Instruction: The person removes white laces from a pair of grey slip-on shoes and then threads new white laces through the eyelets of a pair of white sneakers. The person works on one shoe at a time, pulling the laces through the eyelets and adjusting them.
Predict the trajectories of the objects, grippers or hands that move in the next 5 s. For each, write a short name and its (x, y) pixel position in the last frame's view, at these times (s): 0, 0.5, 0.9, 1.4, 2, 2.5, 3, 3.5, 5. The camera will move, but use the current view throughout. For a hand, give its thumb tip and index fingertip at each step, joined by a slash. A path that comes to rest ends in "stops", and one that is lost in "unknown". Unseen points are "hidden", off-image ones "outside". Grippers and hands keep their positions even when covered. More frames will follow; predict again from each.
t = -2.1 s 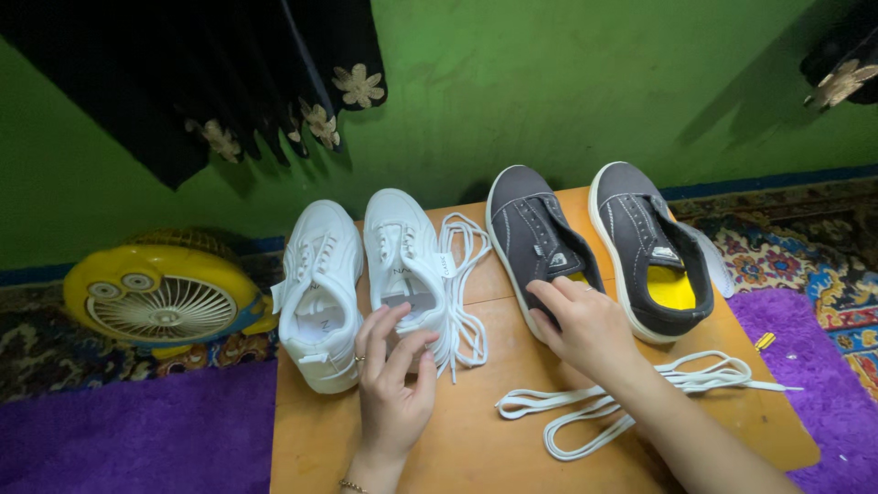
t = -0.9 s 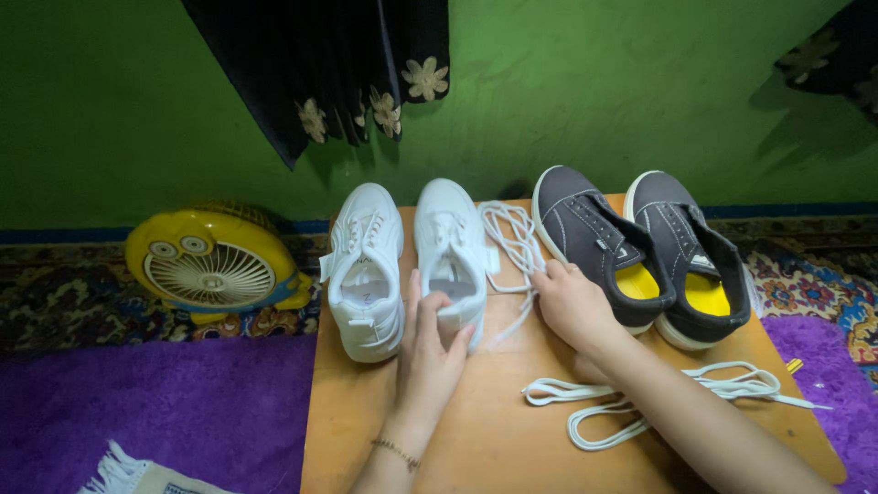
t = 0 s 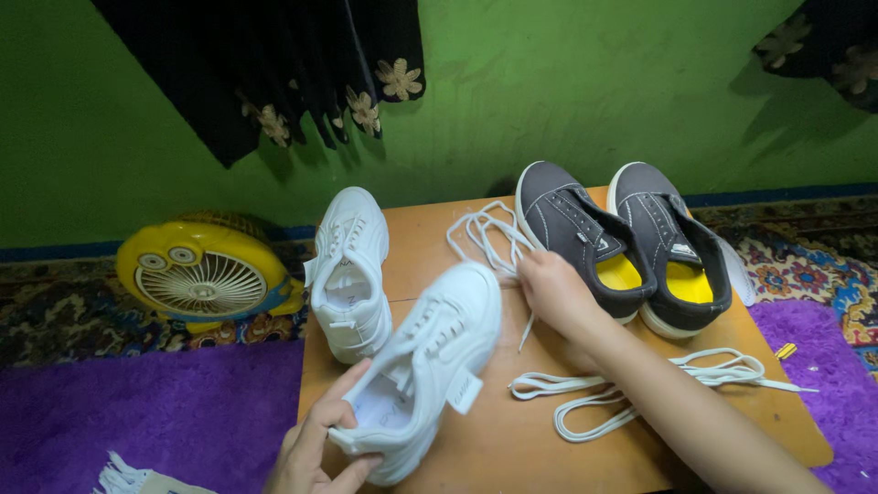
white sneaker: (425, 368) (488, 356) (508, 345) (508, 345) (508, 345) (508, 345) (508, 345) (494, 350) (493, 354)
white shoelace: (516, 268) (552, 231) (565, 257) (612, 239) (618, 289) (576, 308) (595, 296) (555, 338) (589, 320)
white shoelace: (480, 233) (510, 241) (495, 231) stops
left hand: (374, 456)/(346, 423) (405, 407)/(426, 373) (552, 275)/(551, 224) (442, 215)/(440, 229) (530, 288)/(516, 272) (618, 439)/(621, 416) (597, 413)/(607, 396) (508, 316)/(497, 299) (500, 300)/(493, 297)
right hand: (522, 279)/(524, 277) (578, 207)/(578, 203) (589, 246)/(574, 243) (752, 258)/(758, 242) (721, 338)/(695, 292) (584, 304)/(565, 304) (577, 275)/(559, 268) (538, 283)/(521, 272) (522, 299)/(521, 290)

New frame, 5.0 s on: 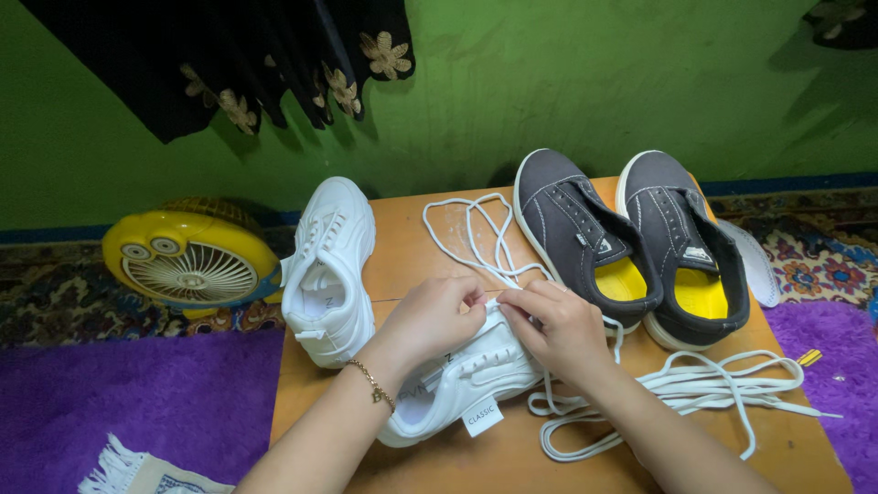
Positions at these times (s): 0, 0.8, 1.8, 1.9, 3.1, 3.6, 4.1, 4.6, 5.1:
white shoelace: (576, 336) (595, 325) (595, 319) (600, 321) (571, 373) (625, 408) (682, 314) (602, 344) (557, 373)
bundle of flat white laces: (679, 392) (679, 392) (679, 392) (679, 392) (679, 392) (679, 392) (647, 407) (670, 402) (673, 406)
left hand: (482, 309)/(476, 304) (480, 294)/(474, 295) (463, 289)/(466, 276) (474, 306)/(471, 298) (450, 261)/(439, 236) (572, 414)/(578, 376) (623, 463)/(627, 367) (575, 344)/(594, 341) (518, 339)/(530, 316)
right hand: (504, 309)/(504, 299) (499, 315)/(492, 294) (588, 280)/(573, 276) (605, 279)/(590, 274) (684, 452)/(680, 433) (672, 417)/(662, 410) (757, 342)/(754, 319) (612, 390)/(611, 349) (684, 401)/(664, 374)

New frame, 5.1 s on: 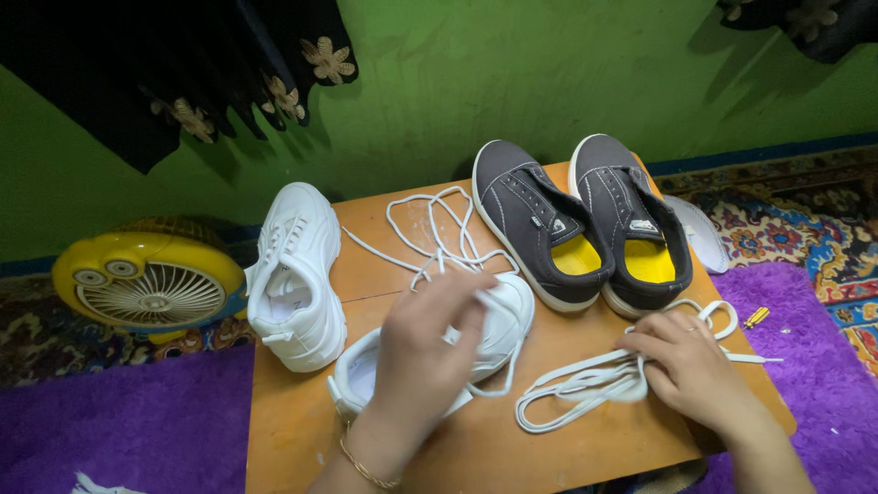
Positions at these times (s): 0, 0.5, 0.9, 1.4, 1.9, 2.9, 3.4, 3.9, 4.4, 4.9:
white shoelace: (510, 343) (545, 383) (523, 377) (499, 327) (493, 324) (478, 340) (479, 339) (366, 303) (422, 308) (425, 301)
left hand: (473, 316)/(481, 293) (525, 404)/(529, 385) (512, 387)/(510, 375) (466, 352)/(465, 333) (466, 352)/(466, 334) (465, 356)/(459, 339) (473, 352)/(464, 343) (218, 254)/(217, 259) (388, 309)/(392, 277) (408, 304)/(416, 286)
right hand: (643, 363)/(623, 341) (566, 387)/(552, 374) (540, 388)/(527, 359) (510, 336)/(507, 323) (501, 332)/(501, 324) (491, 345)/(486, 330) (492, 354)/(486, 333) (498, 351)/(491, 332) (531, 311)/(520, 303) (513, 316)/(503, 297)

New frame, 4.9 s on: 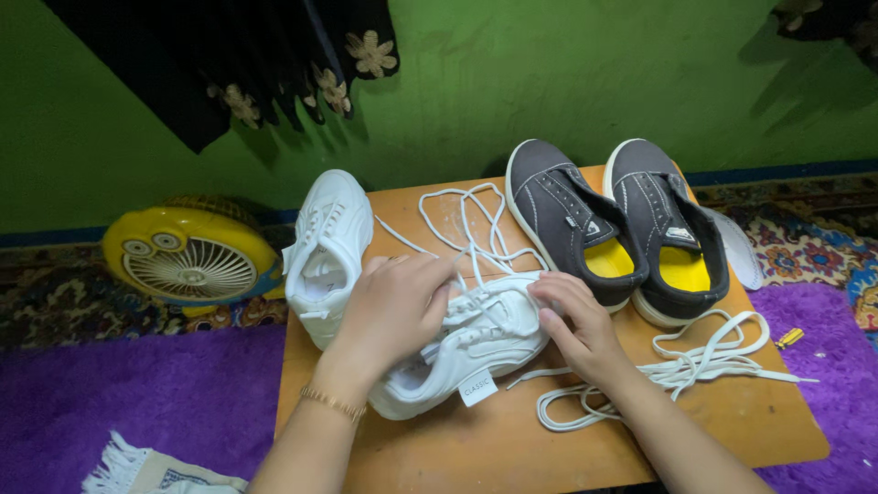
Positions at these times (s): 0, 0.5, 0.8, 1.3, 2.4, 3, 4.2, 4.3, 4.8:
white sneaker: (464, 346) (458, 343) (457, 344) (455, 352) (453, 351) (450, 347) (448, 350) (447, 350) (442, 351)
white shoelace: (460, 291) (435, 280) (423, 280) (436, 254) (357, 279) (355, 303) (340, 286) (390, 289) (329, 260)
left hand: (442, 293)/(451, 276) (418, 279)/(417, 274) (402, 282)/(404, 276) (381, 269)/(382, 266) (221, 239)/(216, 224) (496, 345)/(496, 330) (442, 351)/(445, 306) (343, 298)/(347, 263) (221, 270)/(236, 276)
right hand: (543, 313)/(534, 293) (544, 310)/(536, 292) (537, 309)/(530, 288) (512, 254)/(493, 241) (522, 317)/(513, 309) (519, 309)/(508, 293) (514, 321)/(501, 301) (516, 319)/(500, 301) (508, 305)/(495, 293)

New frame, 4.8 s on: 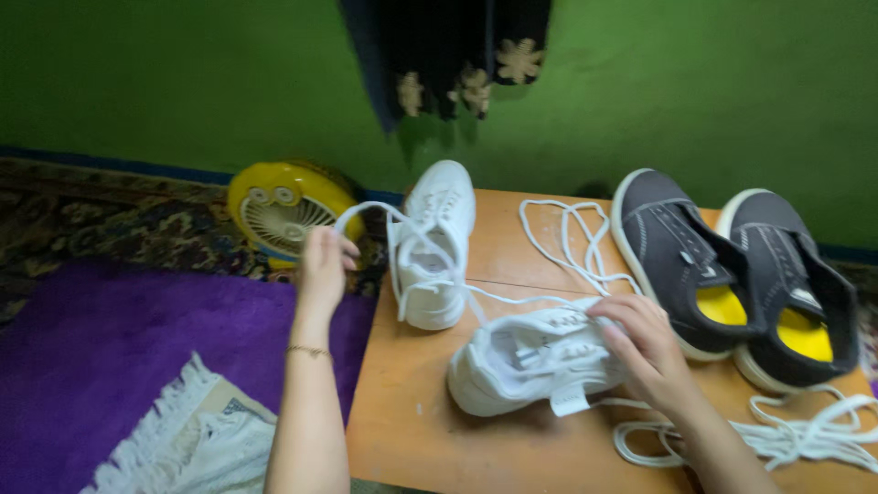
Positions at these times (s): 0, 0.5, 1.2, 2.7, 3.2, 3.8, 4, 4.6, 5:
white shoelace: (418, 247) (429, 240) (692, 171) (687, 194) (593, 234) (638, 207) (610, 211) (593, 253) (622, 264)
left hand: (333, 233)/(342, 241) (392, 237)/(396, 234) (729, 56)/(746, 36) (613, 243)/(611, 262) (577, 198)/(581, 222) (649, 152)/(657, 181) (627, 156)/(640, 181) (579, 259)/(567, 261) (590, 323)/(589, 314)
right hand: (609, 330)/(595, 315) (598, 329)/(586, 312) (700, 87)/(672, 40) outside (649, 279)/(642, 273) (595, 312)/(582, 288) (592, 316)/(572, 303) (595, 314)/(586, 305) (610, 304)/(612, 299)

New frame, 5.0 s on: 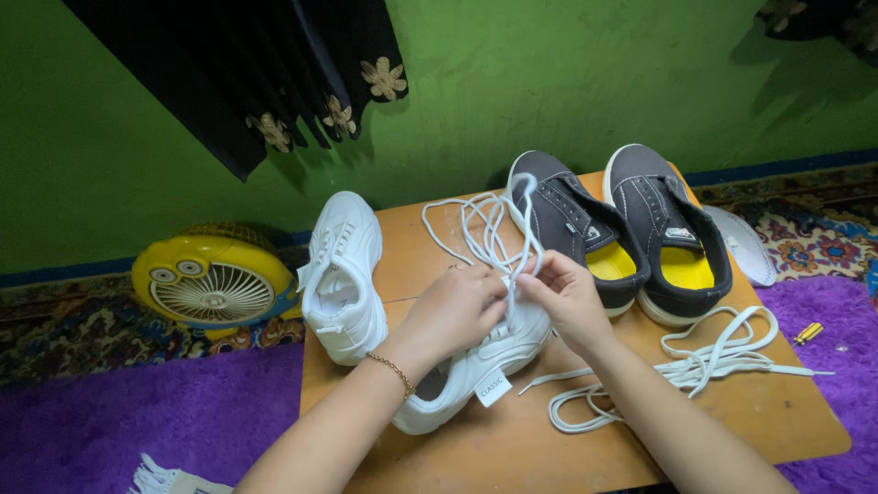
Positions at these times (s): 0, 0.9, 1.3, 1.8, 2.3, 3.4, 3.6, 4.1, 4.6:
white sneaker: (473, 355) (470, 355) (470, 355) (467, 347) (466, 333) stops
white shoelace: (524, 240) (516, 247) (517, 250) (492, 294) (492, 293) (536, 321) (538, 322) (545, 312) (547, 308)
left hand: (502, 307)/(501, 297) (489, 297)/(488, 287) (496, 312)/(506, 288) (450, 281)/(443, 276) (378, 248)/(364, 237) (396, 223)/(422, 197) (437, 275)/(454, 267) (445, 262)/(441, 255) (457, 263)/(456, 259)
right hand: (520, 282)/(522, 277) (507, 304)/(504, 294) (510, 311)/(506, 309) (536, 324)/(544, 325) (612, 320)/(613, 329) (690, 319)/(690, 294) (637, 307)/(640, 286) (554, 265)/(556, 262) (557, 256)/(554, 246)

